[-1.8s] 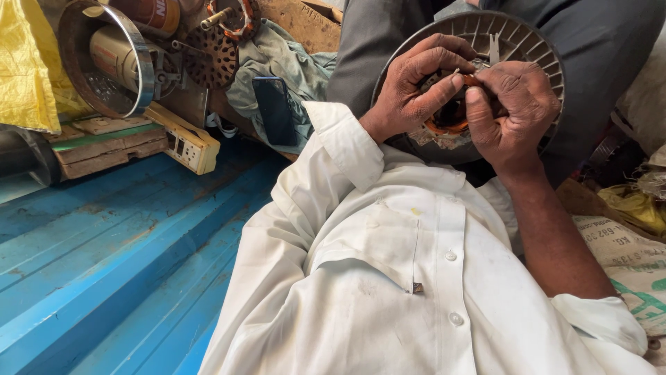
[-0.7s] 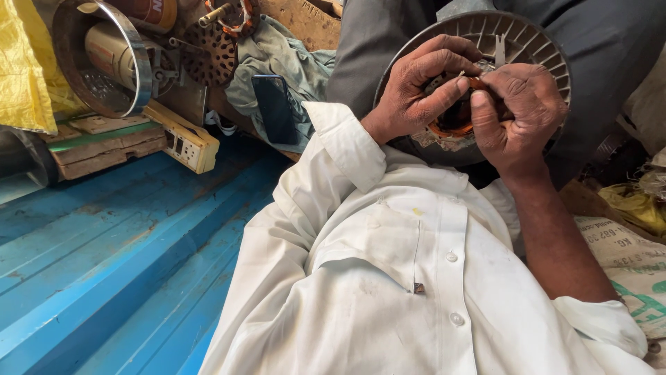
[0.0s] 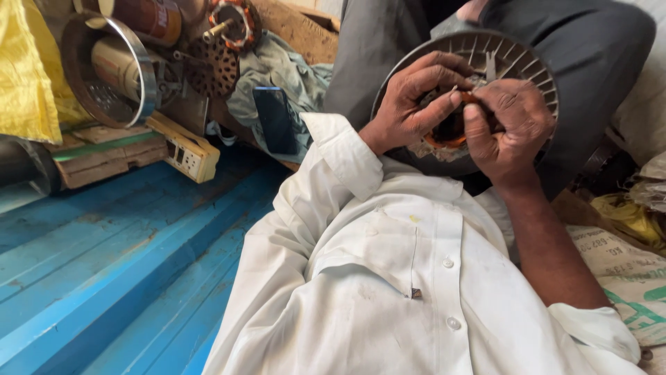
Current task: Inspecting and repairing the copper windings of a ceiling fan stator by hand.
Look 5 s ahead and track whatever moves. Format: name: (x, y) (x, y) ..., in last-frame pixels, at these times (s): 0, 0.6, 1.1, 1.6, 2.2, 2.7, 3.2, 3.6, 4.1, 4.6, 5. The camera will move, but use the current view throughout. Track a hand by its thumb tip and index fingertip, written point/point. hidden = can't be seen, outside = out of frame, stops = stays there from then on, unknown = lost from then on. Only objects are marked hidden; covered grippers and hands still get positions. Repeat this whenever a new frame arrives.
left hand: (457, 98)/(466, 85) (458, 101)/(467, 88) (456, 103)/(461, 91) (455, 103)/(459, 93) (449, 104)/(453, 83) (433, 102)/(441, 84) (425, 94)/(440, 87) (423, 90)/(437, 88) (426, 98)/(437, 90) stops
right hand: (470, 106)/(476, 96) (472, 106)/(477, 94) (473, 121)/(483, 102) (473, 119)/(483, 108) (462, 118)/(475, 97) (461, 112)/(465, 92) stops

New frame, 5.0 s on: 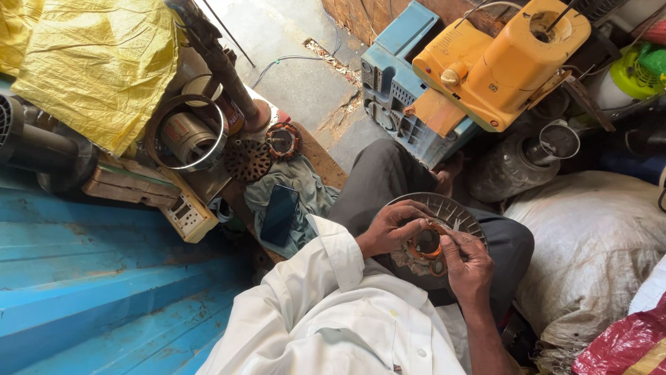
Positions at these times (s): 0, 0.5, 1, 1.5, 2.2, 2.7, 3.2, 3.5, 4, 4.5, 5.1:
right hand: (444, 239)/(443, 231) (433, 243)/(443, 226) (431, 246)/(436, 230) (430, 244)/(434, 226) (430, 245)/(434, 226) (429, 244)/(433, 224) (429, 245)/(433, 225) (430, 245)/(437, 221) (430, 245)/(433, 224) stops

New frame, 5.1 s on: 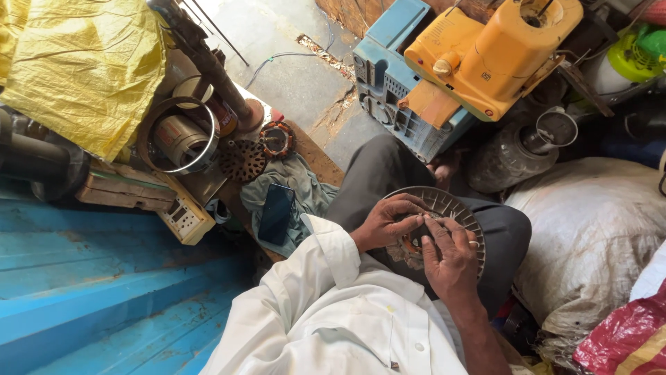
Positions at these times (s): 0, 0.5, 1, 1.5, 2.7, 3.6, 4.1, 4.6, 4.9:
left hand: (420, 221)/(425, 216) (420, 219)/(425, 213) (420, 219)/(426, 213) (420, 219)/(425, 214) (415, 226)/(418, 216) (405, 251)/(416, 238) (409, 253)/(412, 246) stops
right hand: (424, 239)/(427, 218) (424, 238)/(427, 217) (424, 238)/(427, 217) (423, 238)/(426, 217) (443, 231)/(448, 225) (435, 240)/(441, 231) (434, 243)/(439, 231) (434, 241)/(440, 232) (429, 243)/(436, 229)

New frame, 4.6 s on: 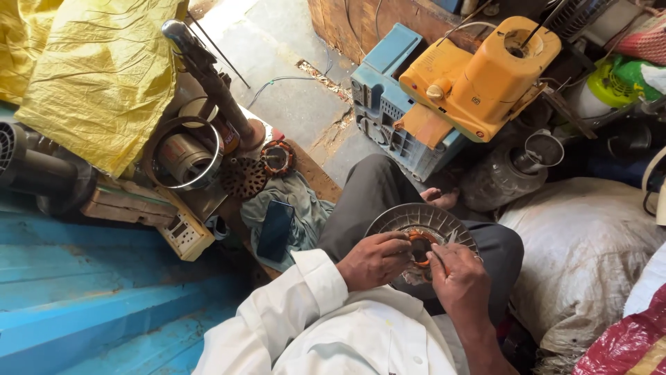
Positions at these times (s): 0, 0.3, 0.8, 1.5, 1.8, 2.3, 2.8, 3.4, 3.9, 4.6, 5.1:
left hand: (406, 267)/(410, 258) (404, 269)/(411, 255) (404, 271)/(412, 263) (405, 268)/(412, 259) (410, 268)/(416, 259) (411, 271)/(410, 257) (408, 270)/(410, 257) (405, 256)/(406, 248) (415, 241)/(423, 228) (420, 237)/(426, 232) (420, 238)/(428, 232)
right hand: (430, 254)/(435, 245) (425, 256)/(431, 242) (421, 265)/(432, 239) (418, 266)/(420, 251) (419, 268)/(420, 259) (423, 267)/(421, 258) (420, 267)/(420, 259) (417, 267)/(419, 258) (426, 255)/(436, 236) (435, 245)/(436, 240) (439, 246)/(438, 239)

